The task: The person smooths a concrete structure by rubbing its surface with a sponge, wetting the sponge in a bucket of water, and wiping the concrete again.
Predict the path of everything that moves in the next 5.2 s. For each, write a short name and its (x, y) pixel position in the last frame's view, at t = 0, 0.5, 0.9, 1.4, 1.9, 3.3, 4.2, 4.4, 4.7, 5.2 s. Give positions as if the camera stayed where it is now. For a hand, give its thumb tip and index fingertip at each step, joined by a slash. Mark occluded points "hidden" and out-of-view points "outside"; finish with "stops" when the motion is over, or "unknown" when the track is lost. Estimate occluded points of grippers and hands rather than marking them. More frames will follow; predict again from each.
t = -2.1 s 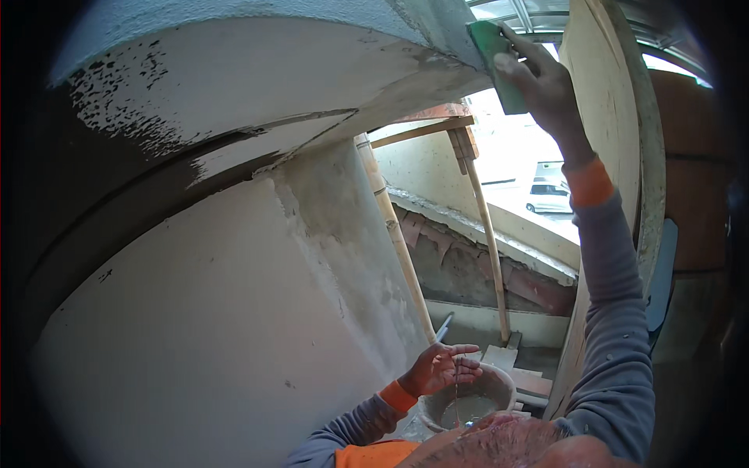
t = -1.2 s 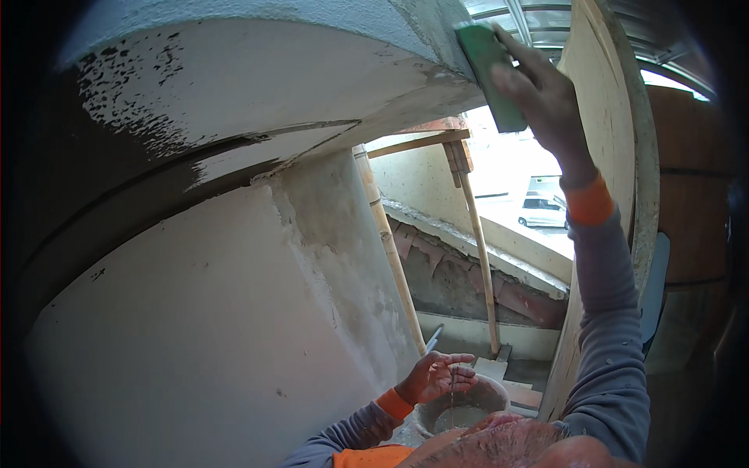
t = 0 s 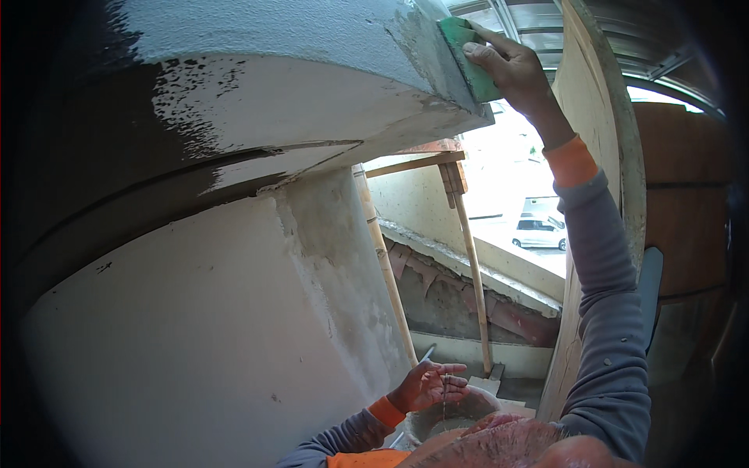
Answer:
green sponge: (467, 60) (472, 7) (462, 24) (468, 86) (480, 44) (433, 71) (446, 97) (559, 121) (482, 355) hidden
bucket with wire handle: (453, 419) (454, 422) (451, 423) (451, 422) hidden (446, 424) (444, 421) (450, 421) (445, 411) (443, 406)
right hand: (466, 39)/(464, 28) (460, 5)/outside (467, 19)/(464, 9) (475, 68)/(472, 39) (478, 38)/(478, 22) (456, 59)/(450, 11) (473, 85)/(467, 40) (568, 132)/(565, 102) (482, 359)/(473, 342) (444, 410)/(442, 401)

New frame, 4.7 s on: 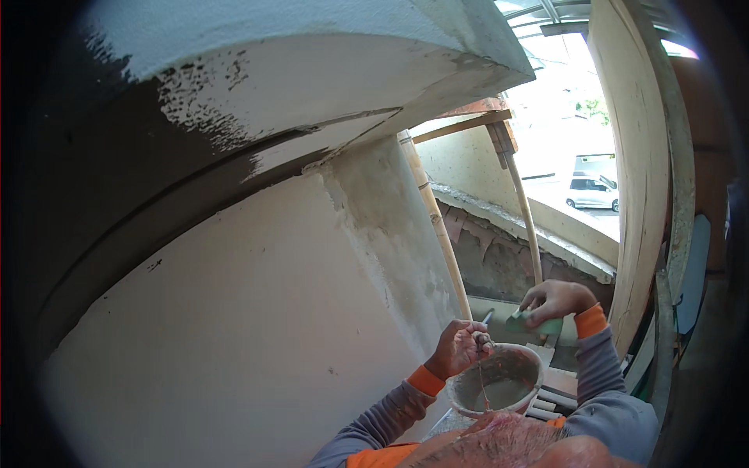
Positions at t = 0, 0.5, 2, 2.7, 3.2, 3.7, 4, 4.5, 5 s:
green sponge: (532, 323) hidden (487, 5) (517, 35) (497, 10) outside outside outside outside
bucket with wire handle: (494, 381) (493, 376) (490, 388) (485, 396) (483, 399) (479, 401) stops
left hand: (466, 321)/(486, 328) (477, 314)/(496, 322) (463, 330)/(482, 338) (460, 342)/(480, 351) (456, 345)/(477, 353) (457, 350)/(477, 359) stops
right hand: (532, 328)/(524, 309) (496, 379)/(495, 370) (492, 5)/outside (516, 20)/(523, 17) outside outside outside outside outside

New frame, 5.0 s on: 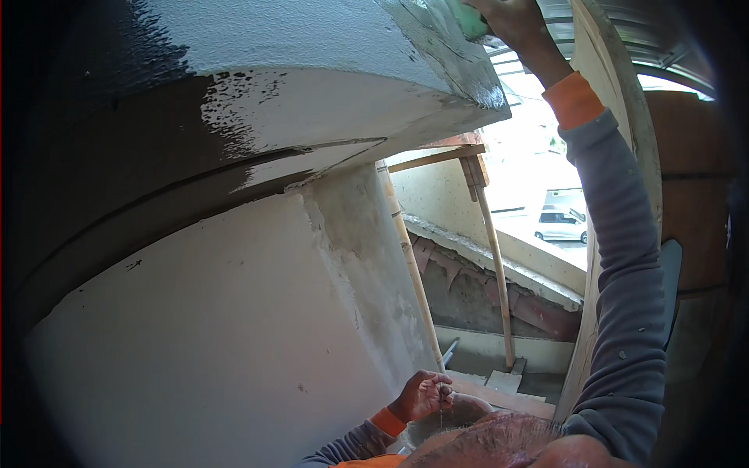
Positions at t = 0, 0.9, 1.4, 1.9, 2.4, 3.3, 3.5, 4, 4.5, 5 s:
green sponge: (468, 18) (503, 37) (512, 72) (478, 11) (477, 33) (400, 16) (465, 6) (488, 20) (492, 9) outside
right hand: outside (499, 29)/(516, 23) (506, 56)/(525, 48) outside (479, 21)/outside outside outside (493, 13)/(501, 13) outside outside

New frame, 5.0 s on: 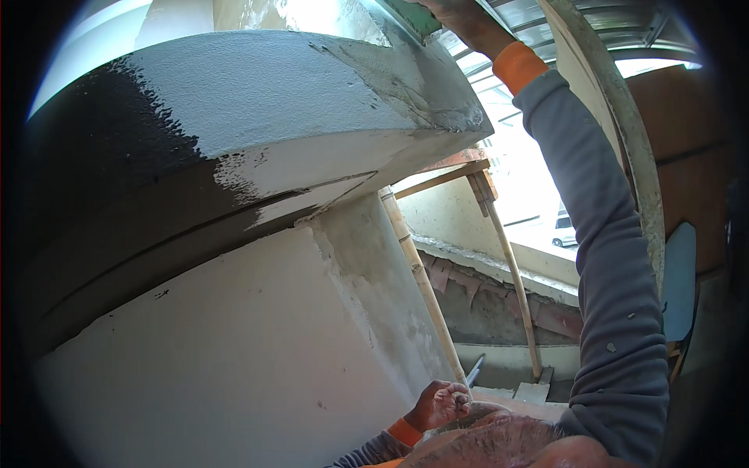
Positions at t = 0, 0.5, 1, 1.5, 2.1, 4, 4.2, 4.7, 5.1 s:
green sponge: (415, 16) (445, 16) (475, 37) (482, 48) (475, 64) (470, 182) (442, 165) (384, 183) (475, 126)
bucket with wire handle: (472, 421) (472, 427) (473, 431) (475, 432) (481, 431) (475, 437) (473, 438) (477, 437) (486, 433)
left hand: (444, 382)/(465, 391) (448, 386)/(469, 393) (450, 387)/(469, 396) (454, 386)/(473, 395) (463, 387)/(481, 394) (450, 392)/(472, 399) (452, 390)/(473, 397) (462, 385)/(480, 391) (464, 385)/(484, 393)
right hand: outside/(416, 5) outside/(440, 10) (469, 20)/(468, 29) (481, 32)/(480, 43) (472, 40)/(466, 51) (491, 184)/(498, 169) (459, 170)/(464, 152) (407, 187)/(444, 158) (474, 114)/(472, 70)

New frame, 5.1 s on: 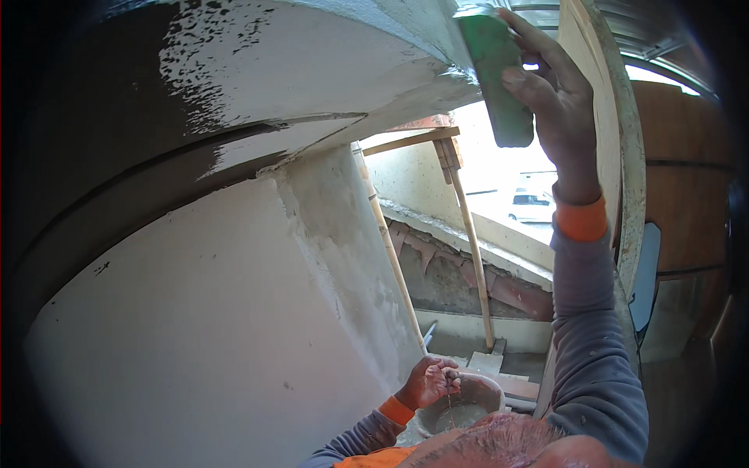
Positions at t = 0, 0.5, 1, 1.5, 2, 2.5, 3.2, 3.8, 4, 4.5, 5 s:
green sponge: (494, 77) (471, 69) (469, 128) (367, 187) (481, 92) (530, 91) (487, 135) (513, 61) (494, 88) (479, 138) (479, 137)
right hand: (499, 63)/(498, 20) (484, 53)/(478, 11) (507, 111)/(493, 106) (438, 167)/(434, 127) (506, 87)/(506, 28) (541, 87)/(539, 74) (506, 135)/(501, 114) (514, 58)/(510, 38) (501, 82)/(500, 49) (511, 130)/(495, 125) (508, 127)/(485, 123)

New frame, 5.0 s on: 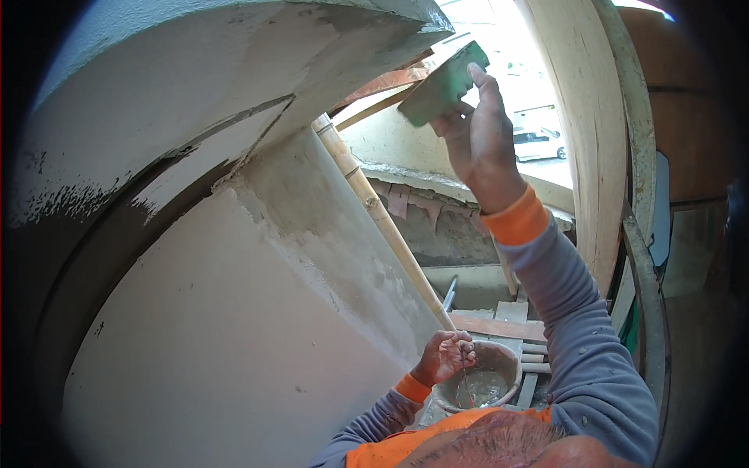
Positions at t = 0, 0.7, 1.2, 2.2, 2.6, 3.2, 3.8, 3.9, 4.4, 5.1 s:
green sponge: (442, 85) (482, 50) (479, 28) (420, 68) (451, 54) (480, 18) (458, 2) (456, 21) (455, 5) outside
right hand: (473, 67)/(447, 67) (488, 41)/(487, 15) (473, 5)/outside (431, 29)/(412, 31) (468, 52)/(487, 45) (479, 8)/outside outside (455, 4)/outside outside outside

